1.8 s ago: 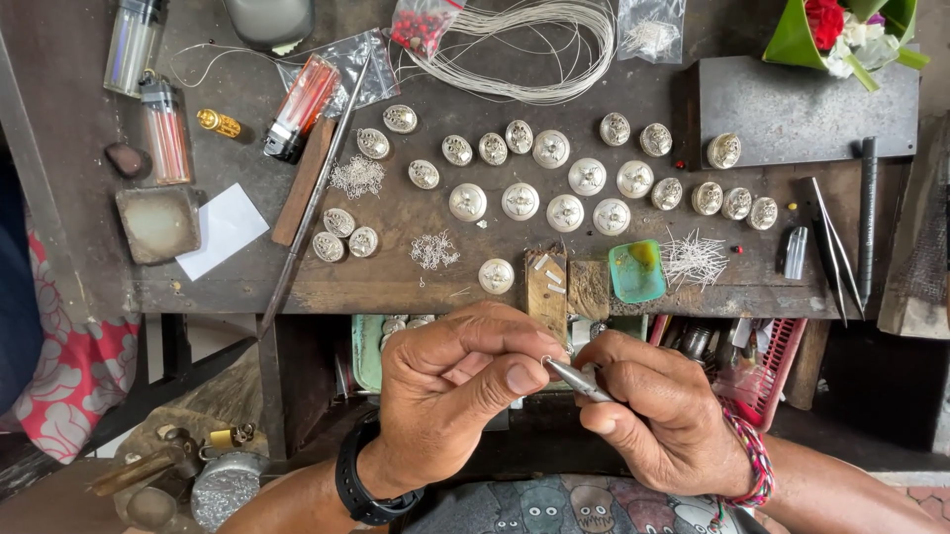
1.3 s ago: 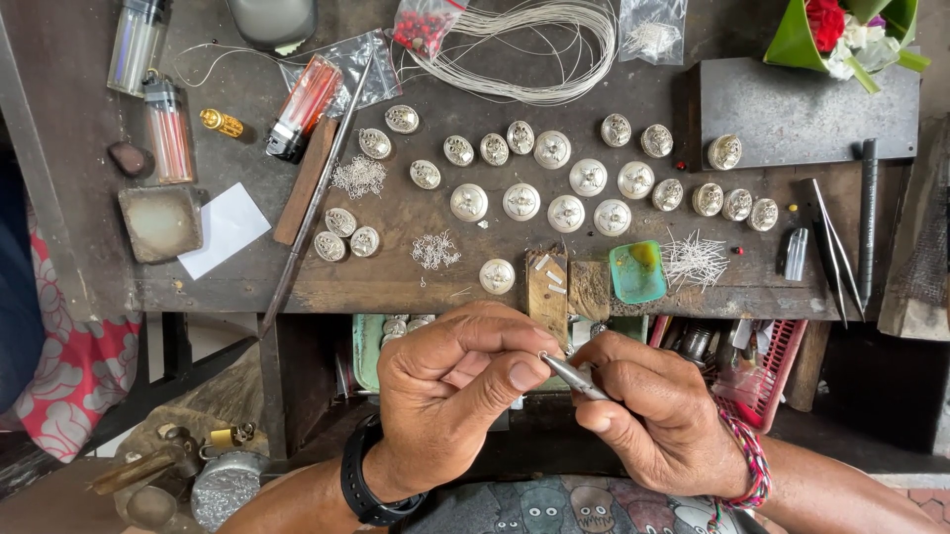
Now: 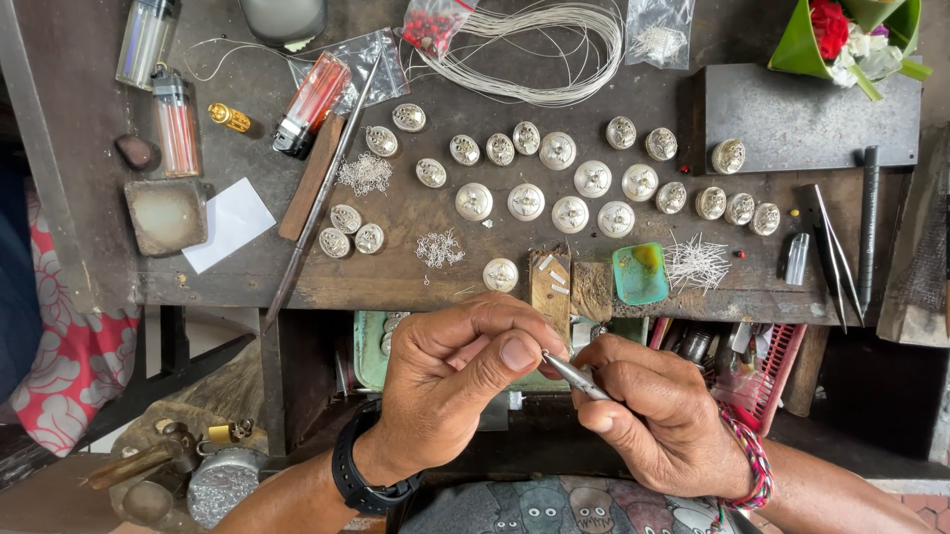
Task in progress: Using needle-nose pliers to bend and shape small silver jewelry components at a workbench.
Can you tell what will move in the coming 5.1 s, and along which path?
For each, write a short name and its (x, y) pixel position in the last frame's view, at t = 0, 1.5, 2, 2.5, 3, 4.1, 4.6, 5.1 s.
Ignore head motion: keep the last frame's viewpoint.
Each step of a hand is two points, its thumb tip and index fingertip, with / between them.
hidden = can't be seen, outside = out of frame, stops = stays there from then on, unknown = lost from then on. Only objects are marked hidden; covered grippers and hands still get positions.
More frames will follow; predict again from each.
left hand: (530, 344)/(555, 348) (524, 335)/(537, 335) (520, 332)/(540, 338) (520, 332)/(540, 338) (527, 342)/(537, 325) (521, 334)/(531, 338) stops
right hand: (590, 413)/(607, 418) (590, 397)/(595, 408) (597, 402)/(557, 439) (597, 399)/(569, 438) (622, 396)/(636, 450) (609, 399)/(621, 454) (596, 411)/(587, 454) (584, 416)/(565, 447)

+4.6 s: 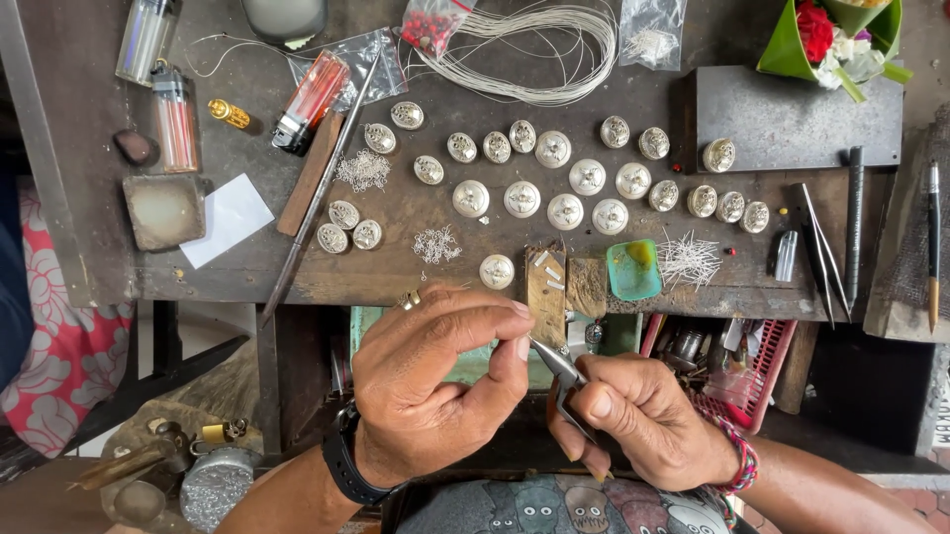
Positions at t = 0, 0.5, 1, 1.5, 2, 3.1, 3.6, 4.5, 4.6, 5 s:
steel needle-nose pliers: (570, 377) (564, 379) (562, 383) (561, 365) (564, 350) (562, 353) (562, 355) (559, 362) stops
small silver wire piece: (528, 337) (529, 339) (533, 343) (517, 328) (522, 318) (519, 319) (518, 324) stops
left hand: (519, 323)/(523, 322) (519, 325)/(521, 323) (521, 334)/(528, 332) (506, 326)/(524, 328) (505, 312)/(524, 311) stops
right hand: (590, 398)/(581, 443) (577, 404)/(559, 437) (577, 407)/(555, 440) (580, 384)/(566, 434) (570, 379)/(582, 372) (565, 379)/(584, 386) (571, 383)/(587, 400) (580, 380)/(564, 437) stops

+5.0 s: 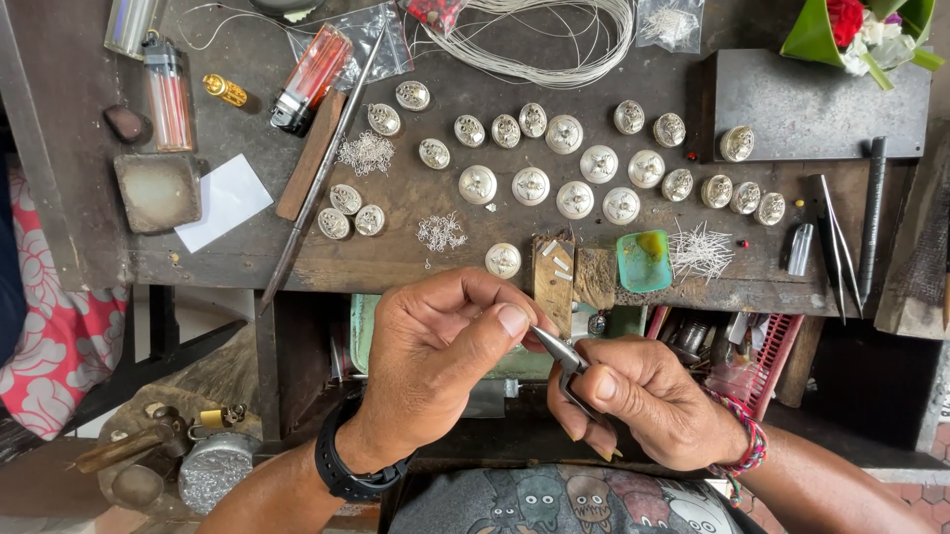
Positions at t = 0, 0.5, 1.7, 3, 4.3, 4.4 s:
steel needle-nose pliers: (570, 359) (570, 350) (571, 357) (585, 348) (593, 359) (591, 359)
small silver wire piece: (531, 326) (530, 321) (530, 327) (545, 316) (555, 324) (553, 325)
left hand: (519, 311)/(532, 326) (517, 308)/(530, 323) (521, 316)/(535, 326) (543, 327)/(550, 322) (554, 334)/(550, 318) (552, 333)/(548, 317)
right hand: (592, 379)/(574, 433) (579, 380)/(590, 390) (576, 386)/(591, 390) (596, 373)/(615, 390) (603, 386)/(635, 401) (602, 385)/(630, 399)

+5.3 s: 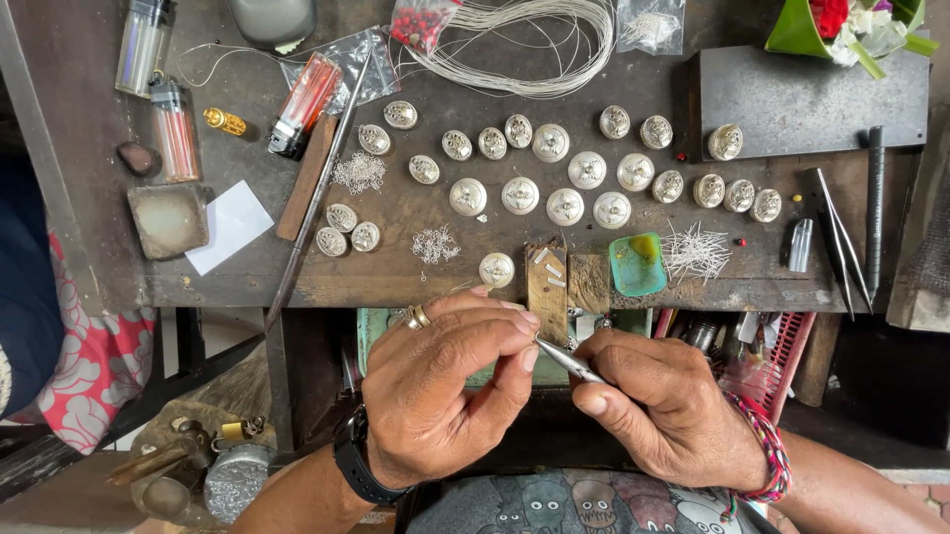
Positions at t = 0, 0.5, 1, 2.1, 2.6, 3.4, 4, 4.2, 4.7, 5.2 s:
steel needle-nose pliers: (576, 366) (572, 362) (564, 363) (621, 361) (622, 358) (624, 361) (624, 362) (625, 361) (626, 363) (634, 354)
small silver wire piece: (534, 338) (527, 337) hidden (451, 288) (420, 281) (419, 286) hidden hidden hidden (593, 308)
left hand: (526, 343)/(525, 335) (514, 346)/(511, 316) (426, 276)/(418, 259) (426, 322)/(437, 309) (421, 322)/(411, 300) (415, 322)/(415, 322) (434, 319)/(429, 273) (430, 303)/(433, 283) (428, 322)/(428, 320) (557, 328)/(570, 317)
right hand: (586, 394)/(618, 407) (578, 391)/(607, 397) (575, 394)/(576, 386) (620, 389)/(642, 400) (623, 390)/(646, 398) (624, 397)/(647, 404) (627, 395)/(646, 401) (630, 397)/(647, 401) (631, 400)/(643, 401) (674, 379)/(666, 409)

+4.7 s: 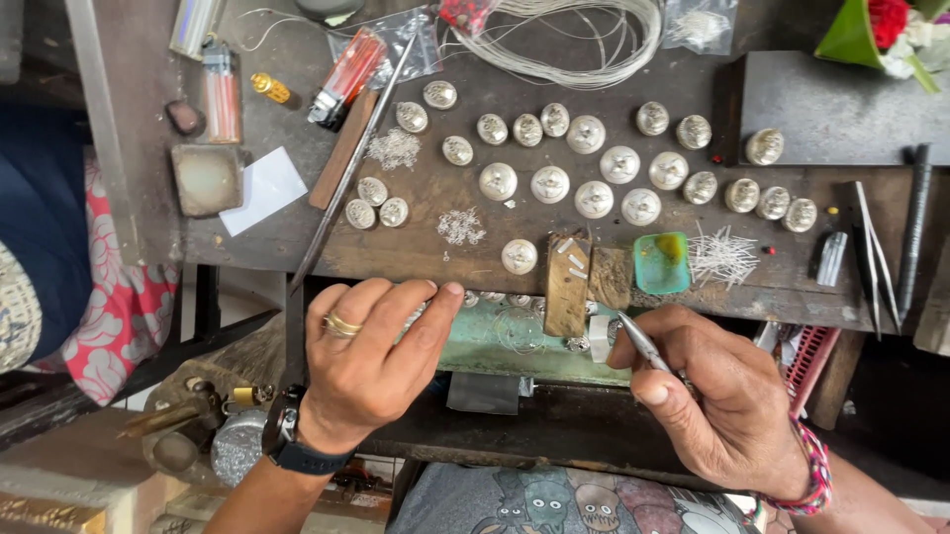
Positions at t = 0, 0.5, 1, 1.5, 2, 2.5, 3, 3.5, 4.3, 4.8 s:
steel needle-nose pliers: (649, 350) (658, 340) (602, 363) (600, 363) (597, 349) (598, 361) (605, 365) (604, 361) (598, 347) (612, 373)
small silver wire piece: hidden (623, 289) (569, 327) (565, 330) (560, 324) (560, 333) (564, 340) (563, 337) (558, 328) (570, 346)
left hand: (453, 295)/(453, 292) (586, 305)/(599, 295) (553, 325)/(566, 315) (554, 329)/(564, 318) (547, 325)/(555, 318) (545, 334)/(553, 328) (552, 342)/(564, 329) (554, 338)/(565, 331) (550, 333)/(553, 323) (561, 350)/(568, 342)
right hand: (652, 385)/(661, 391) (698, 366)/(685, 399) (635, 370)/(641, 408) (625, 369)/(637, 414) (601, 377)/(613, 362) (624, 383)/(611, 426) (631, 388)/(648, 424) (612, 388)/(639, 398) (601, 374)/(618, 359) (648, 395)/(622, 454)

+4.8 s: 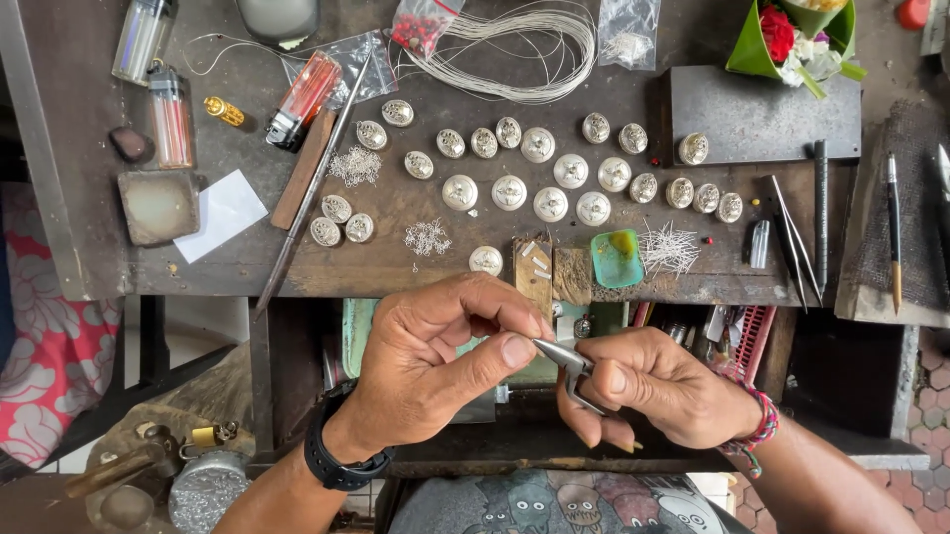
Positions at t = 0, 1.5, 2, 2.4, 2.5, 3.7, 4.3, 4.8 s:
steel needle-nose pliers: (574, 362) (568, 348) (592, 355) (594, 353) (593, 352) (572, 353) (570, 352) (563, 346)
small silver wire piece: (534, 340) (523, 329) (540, 338) (542, 337) (541, 336) (531, 328) (528, 326) (518, 319)
left hand: (526, 342)/(532, 334) (519, 326)/(530, 323) (537, 338)/(557, 335) (536, 340)/(563, 332) (532, 338)/(563, 332) (533, 336)/(543, 321) (531, 333)/(539, 317) (510, 319)/(521, 316)
right hand: (607, 376)/(591, 438) (586, 376)/(598, 377) (620, 379)/(640, 380) (624, 377)/(643, 381) (622, 377)/(641, 380) (583, 377)/(598, 381) (578, 377)/(601, 381) (569, 371)/(587, 369)

